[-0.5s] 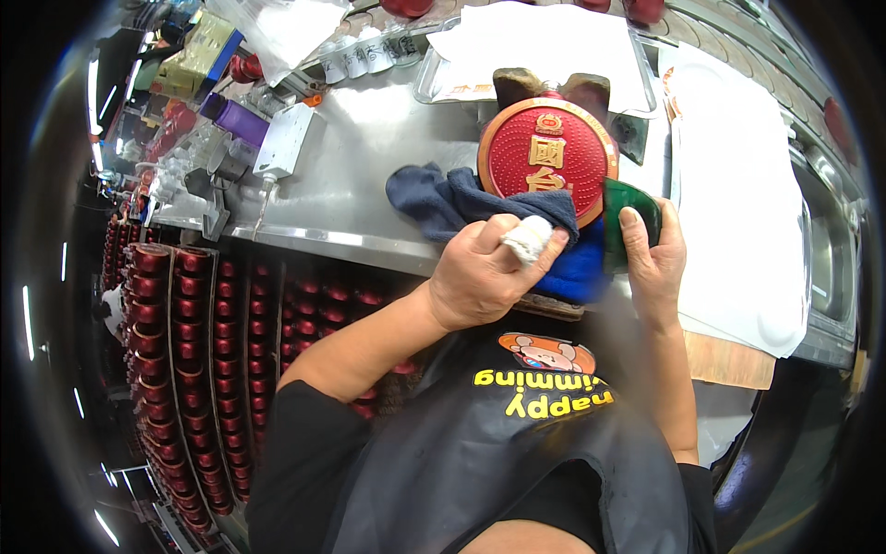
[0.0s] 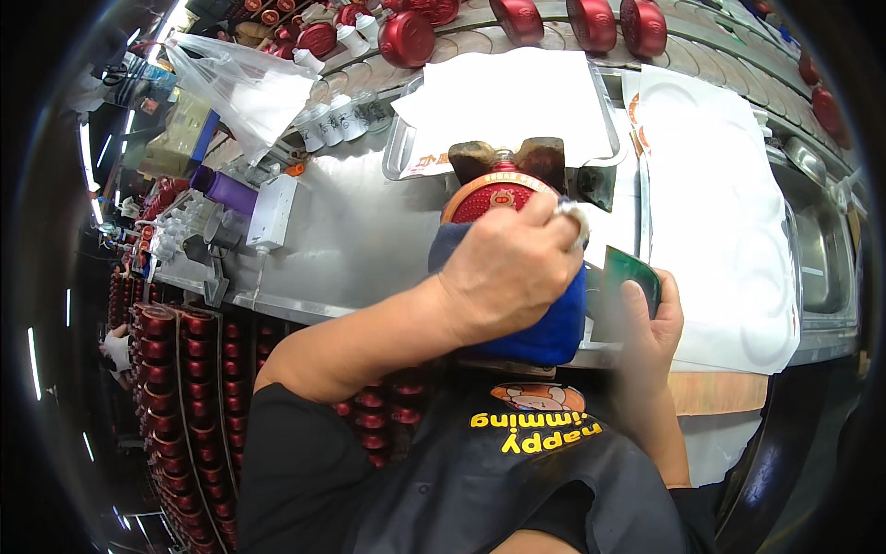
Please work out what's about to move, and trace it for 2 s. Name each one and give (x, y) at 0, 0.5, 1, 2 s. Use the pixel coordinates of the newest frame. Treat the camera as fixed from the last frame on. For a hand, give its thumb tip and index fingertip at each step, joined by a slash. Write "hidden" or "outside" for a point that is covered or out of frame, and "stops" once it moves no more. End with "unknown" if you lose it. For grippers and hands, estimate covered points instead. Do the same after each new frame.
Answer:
dark blue cloth with white wad: (451, 244) (476, 214) (503, 217) (451, 272)
green plastic scraper card: (631, 277) (601, 273) stops
left hand: (559, 259)/(565, 241) (483, 247)/(497, 224) (499, 254)/(515, 235) (503, 313)/(522, 293)
right hand: (626, 282)/(624, 278) (595, 278)/(599, 272) (589, 273)/(597, 266) (592, 271)/(596, 263)

